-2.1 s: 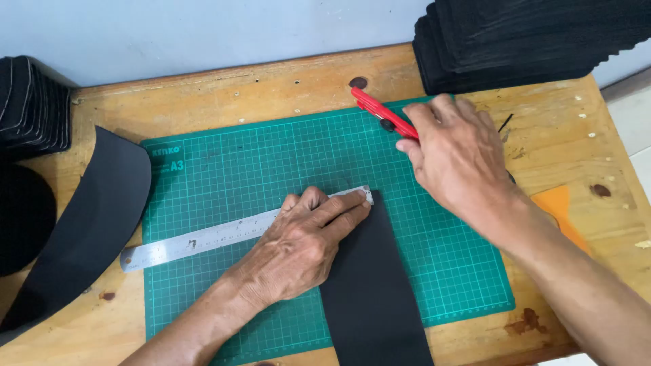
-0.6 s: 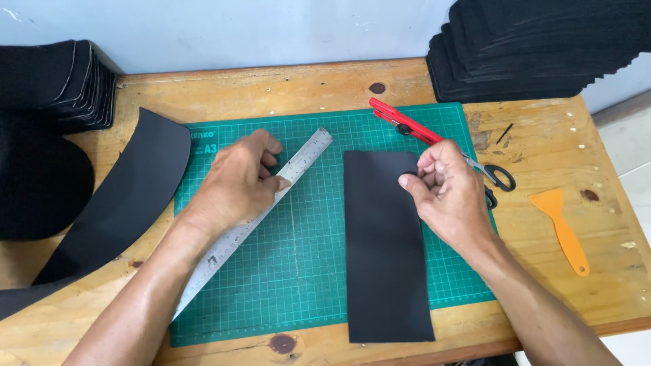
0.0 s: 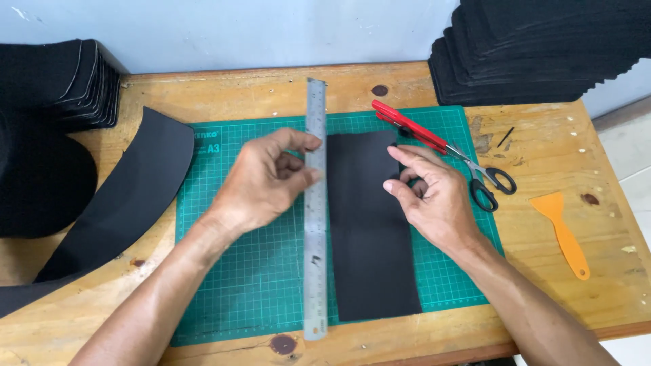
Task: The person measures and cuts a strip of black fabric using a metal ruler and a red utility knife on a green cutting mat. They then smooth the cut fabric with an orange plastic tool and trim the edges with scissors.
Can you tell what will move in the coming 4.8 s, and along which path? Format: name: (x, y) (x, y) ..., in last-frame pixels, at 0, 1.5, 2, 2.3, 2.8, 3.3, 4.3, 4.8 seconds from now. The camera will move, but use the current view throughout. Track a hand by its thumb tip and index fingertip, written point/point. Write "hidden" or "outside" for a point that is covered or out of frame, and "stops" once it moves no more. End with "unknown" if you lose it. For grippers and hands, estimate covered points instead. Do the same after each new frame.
metal ruler: (315, 208) (363, 208) (364, 199) (370, 199) (384, 198) stops
left hand: (311, 178)/(315, 149) (368, 194)/(362, 151) (368, 188)/(368, 161) (379, 259)/(371, 161) (403, 256)/(374, 163) (396, 265)/(379, 172) (382, 238)/(375, 179) (384, 242)/(373, 178)
right hand: (390, 180)/(391, 151) (374, 308)/(394, 266) (385, 299)/(395, 260) (412, 297)/(411, 284) (417, 291)/(421, 285) (419, 281)/(424, 280) (411, 253)/(412, 245) (387, 140)/(384, 118)

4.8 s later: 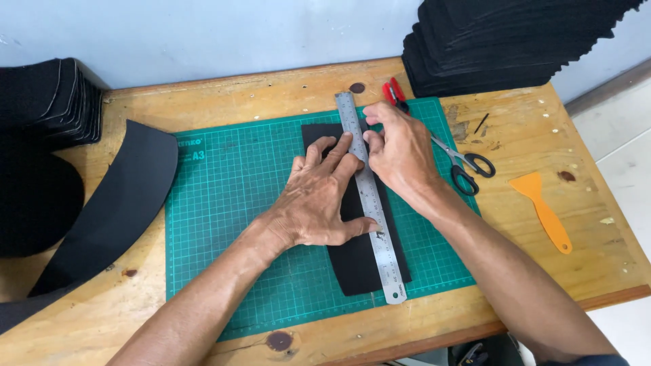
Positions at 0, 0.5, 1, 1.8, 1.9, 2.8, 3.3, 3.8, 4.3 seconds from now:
left hand: (373, 231)/(359, 171) (375, 232)/(363, 172) (375, 235)/(358, 173) (376, 237)/(362, 170) (378, 236)/(360, 172) (382, 253)/(364, 176) (374, 235)/(364, 173) stops
right hand: (370, 134)/(365, 113) (363, 126)/(353, 117) (365, 126)/(356, 115) (396, 201)/(394, 196) (412, 255)/(417, 247) (406, 269)/(409, 276) (374, 146)/(374, 133) (371, 123)/(364, 113) (368, 125)/(356, 110)

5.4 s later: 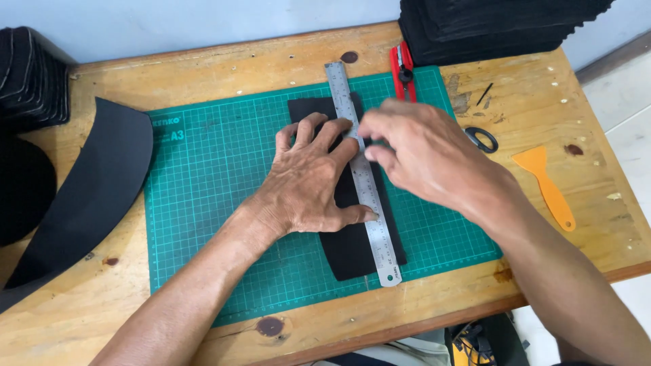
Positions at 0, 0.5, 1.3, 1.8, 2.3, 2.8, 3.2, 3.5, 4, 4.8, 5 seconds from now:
left hand: (370, 221)/(363, 141) (377, 236)/(360, 145) (372, 225)/(359, 147) (374, 227)/(358, 151) (373, 227)/(355, 157) (373, 212)/(360, 151) (370, 217)/(358, 155) (376, 228)/(359, 148) (378, 235)/(360, 147) (375, 226)/(360, 150) (376, 225)/(358, 152)
right hand: (370, 152)/(366, 143) (404, 255)/(406, 259) (423, 249)/(402, 257) (365, 100)/(365, 89) (360, 95)/(350, 86) (358, 93)/(351, 84) (362, 97)/(350, 88) (385, 185)/(379, 176) (420, 241)/(405, 251) (414, 101)/(415, 108) (381, 88)/(414, 76)

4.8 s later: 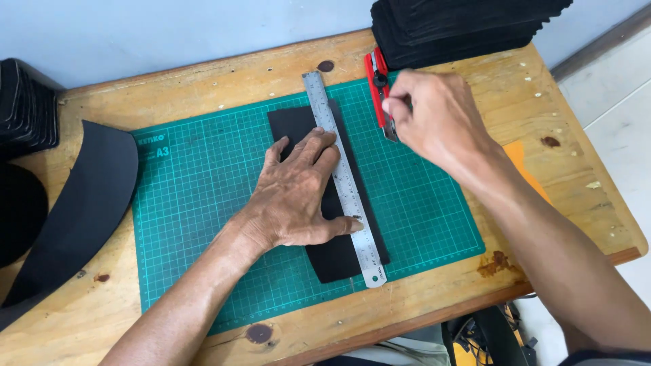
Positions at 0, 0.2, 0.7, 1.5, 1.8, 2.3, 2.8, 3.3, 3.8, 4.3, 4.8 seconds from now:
red utility knife: (381, 95) (378, 91) (406, 66) (375, 120) (369, 120) (368, 121) (362, 125) (359, 129) (363, 134) (365, 148) (371, 168)
right hand: (386, 105)/(388, 112) (357, 95)/(388, 81) (412, 94)/(392, 64) (348, 118)/(343, 102) (342, 119)/(338, 102) (341, 121)/(337, 102) (336, 120)/(332, 104) (334, 122)/(329, 109) (340, 128)/(333, 116) (342, 140)/(335, 126) (346, 156)/(340, 143)

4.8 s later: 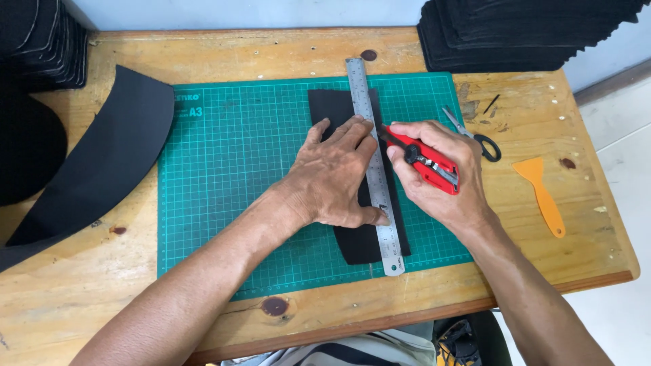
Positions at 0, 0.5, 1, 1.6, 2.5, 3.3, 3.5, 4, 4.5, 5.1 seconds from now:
red utility knife: (419, 159) (429, 194) (434, 223) (440, 251) (448, 293) (469, 318) (496, 255) (429, 109) (425, 111) (407, 124)
right hand: (393, 144)/(390, 131) (401, 177)/(399, 160) (403, 203)/(405, 187) (410, 229)/(410, 212) (415, 262)/(416, 249) (431, 284)/(421, 268) (446, 227)/(456, 197) (395, 98)/(400, 82) (393, 101)/(397, 86) (385, 111)/(384, 95)

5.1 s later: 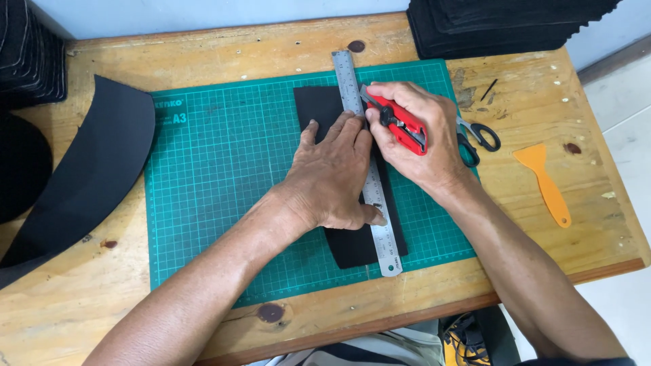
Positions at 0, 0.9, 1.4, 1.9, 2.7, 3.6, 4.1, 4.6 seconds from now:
red utility knife: (394, 119) (400, 141) (406, 150) (409, 166) (415, 177) (413, 175) (414, 192) (415, 203)
left hand: (382, 223)/(369, 136) (385, 223)/(367, 147) stops
right hand: (370, 107)/(367, 90) (378, 127)/(373, 110) (382, 135)/(380, 117) (385, 150)/(382, 130) (391, 158)/(392, 140) (385, 159)/(388, 139) (388, 174)/(388, 155) (388, 183)/(390, 164)

